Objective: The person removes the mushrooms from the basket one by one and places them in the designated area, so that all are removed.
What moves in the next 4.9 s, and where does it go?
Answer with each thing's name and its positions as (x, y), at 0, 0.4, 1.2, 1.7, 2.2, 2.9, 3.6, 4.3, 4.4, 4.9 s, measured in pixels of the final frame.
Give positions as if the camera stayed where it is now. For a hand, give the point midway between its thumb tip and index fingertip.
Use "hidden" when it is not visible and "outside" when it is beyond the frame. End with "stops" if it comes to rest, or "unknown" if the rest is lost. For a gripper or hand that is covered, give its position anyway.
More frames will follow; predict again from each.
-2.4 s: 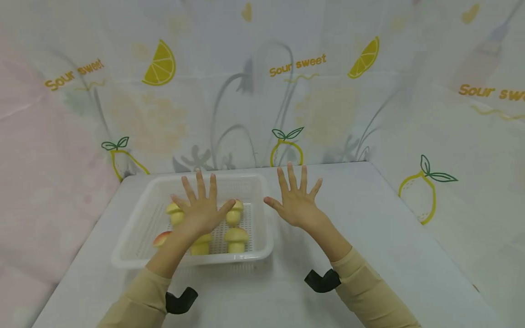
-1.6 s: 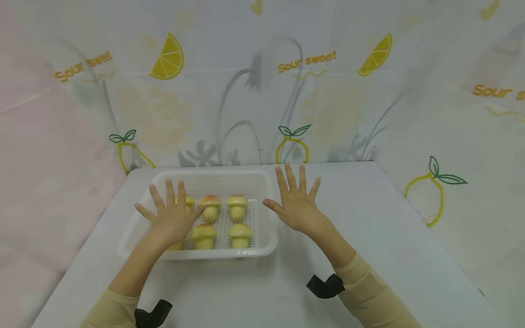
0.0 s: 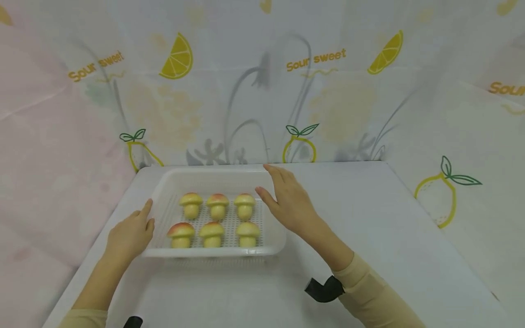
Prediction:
yellow toy mushroom: (248, 233) (248, 233) (248, 233) (248, 233) (246, 236) (246, 236) (233, 204) (223, 176) (223, 174) (229, 167)
right hand: (256, 177) (236, 177) (233, 206) (233, 225) (233, 230) (233, 238) (222, 205) (209, 178) (209, 176) (215, 169)

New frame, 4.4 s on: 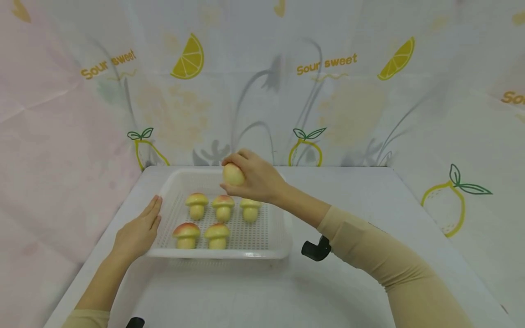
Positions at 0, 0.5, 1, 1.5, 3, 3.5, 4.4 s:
yellow toy mushroom: (234, 176) (241, 169) (259, 163) (281, 158) (332, 165) (324, 180) (311, 209)
right hand: (219, 177) (225, 170) (244, 161) (266, 156) (316, 163) (309, 179) (298, 206)

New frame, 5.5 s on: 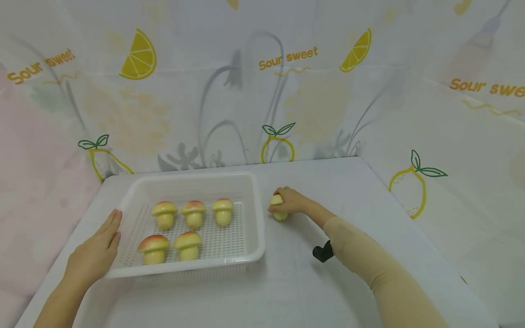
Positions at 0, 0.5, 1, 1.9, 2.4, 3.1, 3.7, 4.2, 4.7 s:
right hand: (267, 203) (267, 201) (273, 177) (235, 169) (214, 172) (169, 212) (169, 231) (173, 243) (172, 246)

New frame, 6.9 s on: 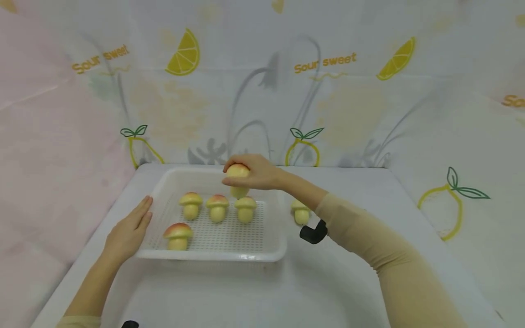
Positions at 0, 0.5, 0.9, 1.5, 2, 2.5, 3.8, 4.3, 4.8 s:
yellow toy mushroom with pink-tipped cap: (238, 179) (262, 166) (281, 164) (303, 167) (324, 175) (337, 187) (331, 208) (330, 211) (329, 213)
right hand: (220, 177) (244, 166) (263, 166) (286, 170) (306, 178) (318, 189) (317, 208) stops

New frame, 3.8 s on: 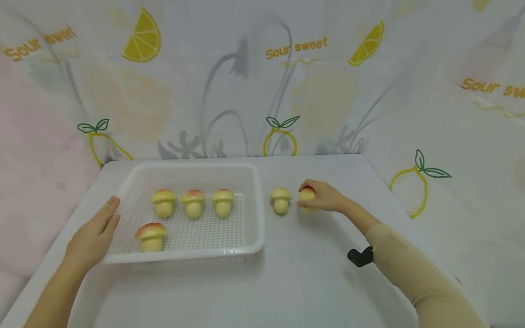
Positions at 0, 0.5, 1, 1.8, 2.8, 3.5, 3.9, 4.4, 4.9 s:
right hand: (294, 199) (294, 200) (292, 200) (293, 198) (289, 183) (267, 175) (244, 170) (206, 170) (167, 176)

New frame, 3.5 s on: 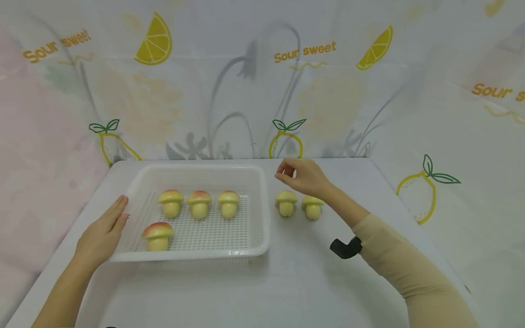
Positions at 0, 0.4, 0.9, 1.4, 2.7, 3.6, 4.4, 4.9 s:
yellow toy mushroom with red cap: (157, 236) (157, 236) (157, 236) (157, 236) (157, 236) (157, 236) (157, 240) (154, 211)
right hand: (274, 177) (251, 172) (214, 171) (175, 176) (156, 211) (142, 242) (148, 247) (138, 221)

